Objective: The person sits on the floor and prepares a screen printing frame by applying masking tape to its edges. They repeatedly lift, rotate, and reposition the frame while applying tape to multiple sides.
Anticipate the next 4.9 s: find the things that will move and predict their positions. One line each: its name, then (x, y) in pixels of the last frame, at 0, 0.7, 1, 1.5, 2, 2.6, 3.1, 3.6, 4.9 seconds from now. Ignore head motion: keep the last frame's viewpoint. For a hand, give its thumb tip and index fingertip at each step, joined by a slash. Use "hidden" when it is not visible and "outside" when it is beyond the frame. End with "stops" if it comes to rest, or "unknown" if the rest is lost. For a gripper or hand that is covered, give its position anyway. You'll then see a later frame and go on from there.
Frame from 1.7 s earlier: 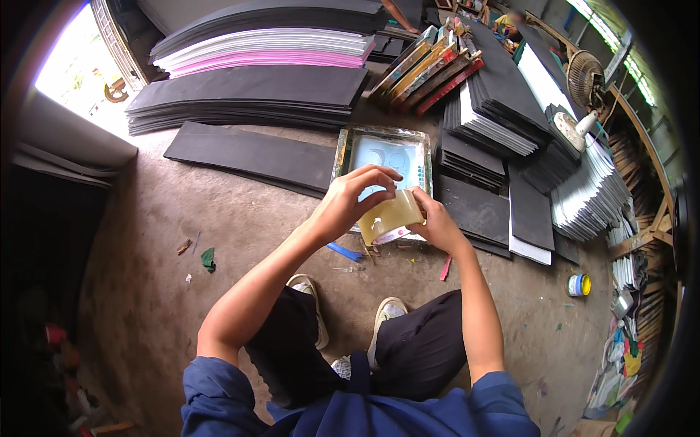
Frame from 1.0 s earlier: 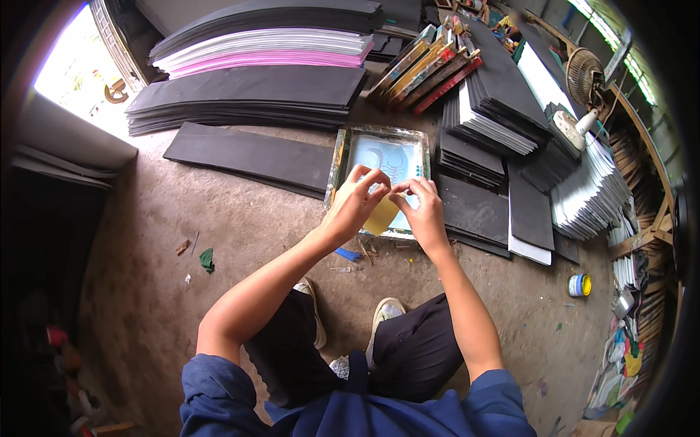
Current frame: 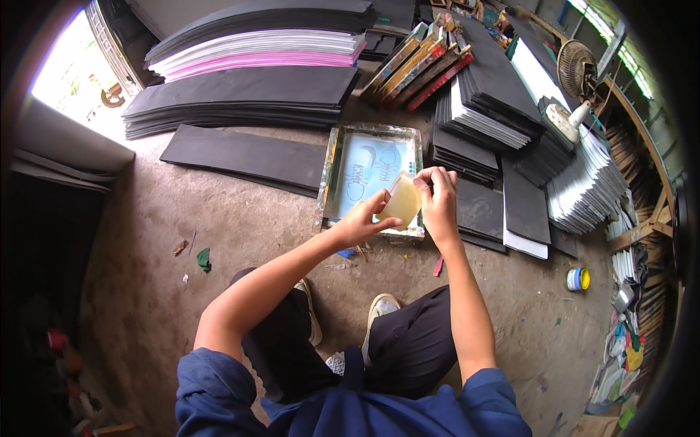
roll of clear yellowish tape: (401, 202) (401, 214) (394, 206) (368, 218) (347, 212) (329, 204) (301, 205) (293, 207) (289, 213)
left hand: (401, 223)/(389, 204) (397, 225)/(385, 212) (397, 209)/(380, 196) (367, 211)/(348, 209) (346, 201)/(330, 205) (330, 190)/(320, 193) (309, 193)/(299, 196) (300, 197)/(292, 201) (297, 201)/(290, 206)
right hand: (419, 180)/(423, 181) (441, 182)/(445, 184) (441, 178)/(444, 179) (451, 175)/(452, 177) (461, 168)/(462, 170) (454, 165)/(458, 169) (425, 209)/(427, 212) (428, 226)/(429, 228) (419, 237)/(432, 236)

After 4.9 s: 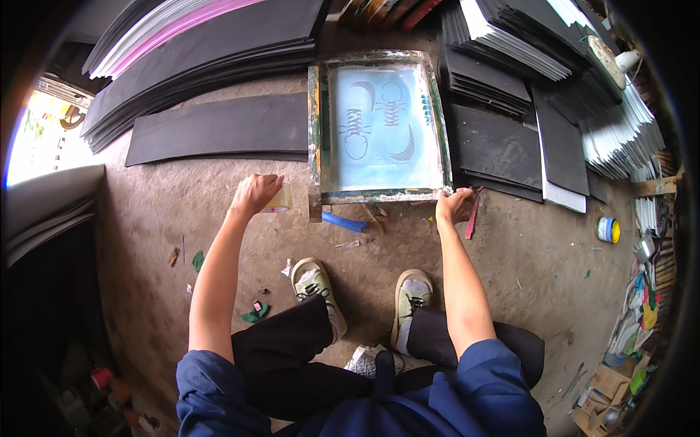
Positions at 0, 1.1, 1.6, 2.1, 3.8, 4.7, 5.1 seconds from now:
roll of clear yellowish tape: (276, 197) (285, 207) stops
blue utility knife: (345, 222) (337, 223) (354, 237) (326, 204) (411, 179) (328, 208) (327, 220)
left hand: (282, 179)/(275, 185) (292, 190)/(282, 197) (294, 189)/(285, 195) (297, 189)/(286, 198) (293, 185)/(288, 192) (297, 190)/(286, 198) (297, 191)/(286, 197)
right hand: (444, 192)/(460, 190) (351, 232)/(351, 219) (351, 249)/(359, 237) (326, 214)/(340, 207) (410, 191)/(417, 182) (328, 209)/(339, 208) (327, 224)/(337, 225)

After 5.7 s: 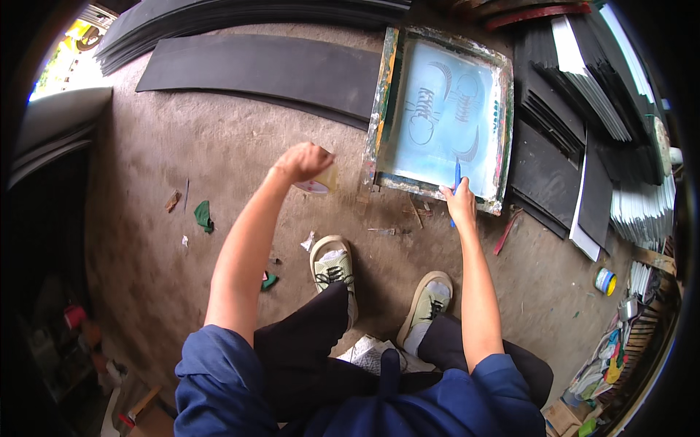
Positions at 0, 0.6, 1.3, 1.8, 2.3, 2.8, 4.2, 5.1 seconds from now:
roll of clear yellowish tape: (315, 177) (295, 146) (295, 179) (290, 171) stops
blue utility knife: (456, 186) (325, 181) (317, 185) stops
left hand: (332, 161)/(325, 158) (307, 157)/(300, 143) (306, 174)/(294, 167) (372, 168)/(375, 155) (382, 171)/(382, 163) (385, 181)/(381, 170) (378, 167)/(374, 163) (375, 166)/(374, 164)
right hand: (443, 187)/(459, 185) (321, 181)/(333, 170) (347, 193)/(345, 182) (508, 197)/(505, 189) (489, 204)/(490, 198) (492, 208)/(494, 206) (498, 198)/(499, 191) (493, 195)/(493, 191)

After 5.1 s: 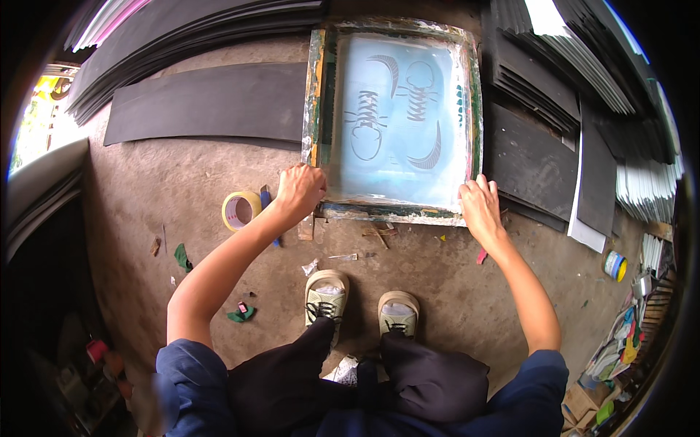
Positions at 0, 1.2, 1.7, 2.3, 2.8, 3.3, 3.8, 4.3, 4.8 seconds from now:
left hand: (320, 192)/(320, 189) (319, 186)/(320, 185) (320, 186)/(322, 187) (325, 181)/(324, 176) (362, 171)/(386, 163) (426, 204)/(448, 209) (437, 211)/(451, 217) (446, 206)/(447, 184) (445, 200)/(448, 181)
right hand: (467, 200)/(466, 195) (459, 195)/(458, 192) (459, 196)/(458, 192) (458, 191)/(457, 184) (473, 171)/(486, 153) (465, 172)/(480, 155) stops

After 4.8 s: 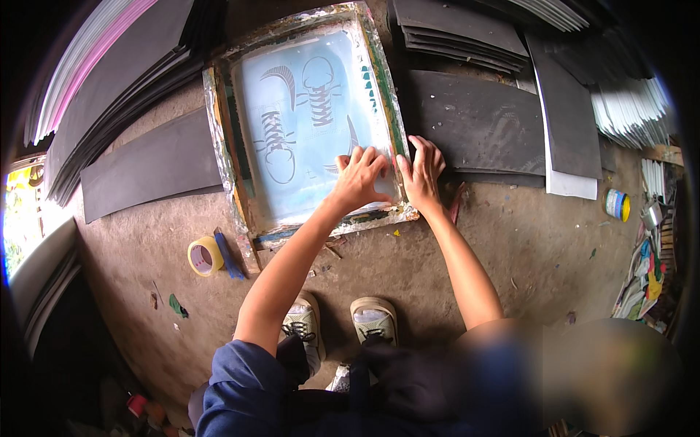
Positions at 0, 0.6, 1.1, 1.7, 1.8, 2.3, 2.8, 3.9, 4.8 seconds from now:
left hand: (387, 193)/(381, 173) (236, 205)/(220, 198) (232, 201)/(235, 190) (233, 200)/(238, 189) (234, 200)/(239, 189) (235, 200)/(251, 196) (235, 200)/(249, 196) (278, 231)/(272, 209) (272, 235)/(272, 229)
right hand: (398, 158)/(412, 137) (389, 198)/(379, 163) (364, 204)/(355, 173) (290, 221)/(282, 186) (281, 222)/(272, 188) (286, 217)/(278, 183) (307, 216)/(313, 212) (312, 228)/(317, 221) (400, 213)/(392, 203)

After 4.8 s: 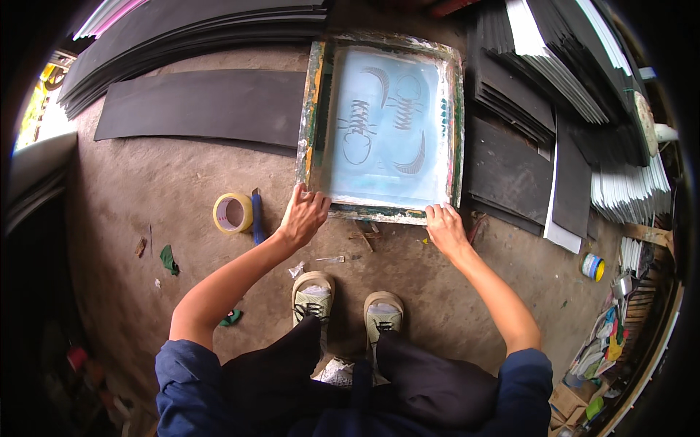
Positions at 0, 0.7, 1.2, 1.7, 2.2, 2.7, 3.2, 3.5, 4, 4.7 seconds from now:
roll of clear yellowish tape: (233, 213) (230, 209) (235, 204) (262, 204) (480, 338) (451, 243) (393, 298) (395, 300) (396, 311) (376, 324)
left hand: (319, 209)/(322, 203) (248, 225)/(240, 209) (247, 220)/(244, 209) (211, 242)/(221, 210) (356, 419)/outside (366, 341)/(437, 362) (378, 349)/(399, 318) (372, 348)/(413, 329) (357, 353)/(396, 346) (381, 373)/(343, 308)
right hand: (433, 224)/(431, 213) (346, 187)/(345, 163) (296, 200)/(292, 186) (345, 270)/(308, 150) (501, 297)/(583, 282) (458, 233)/(524, 204) (414, 311)/(478, 300) (411, 306)/(451, 285) (415, 314)/(456, 299) (401, 327)/(422, 335)

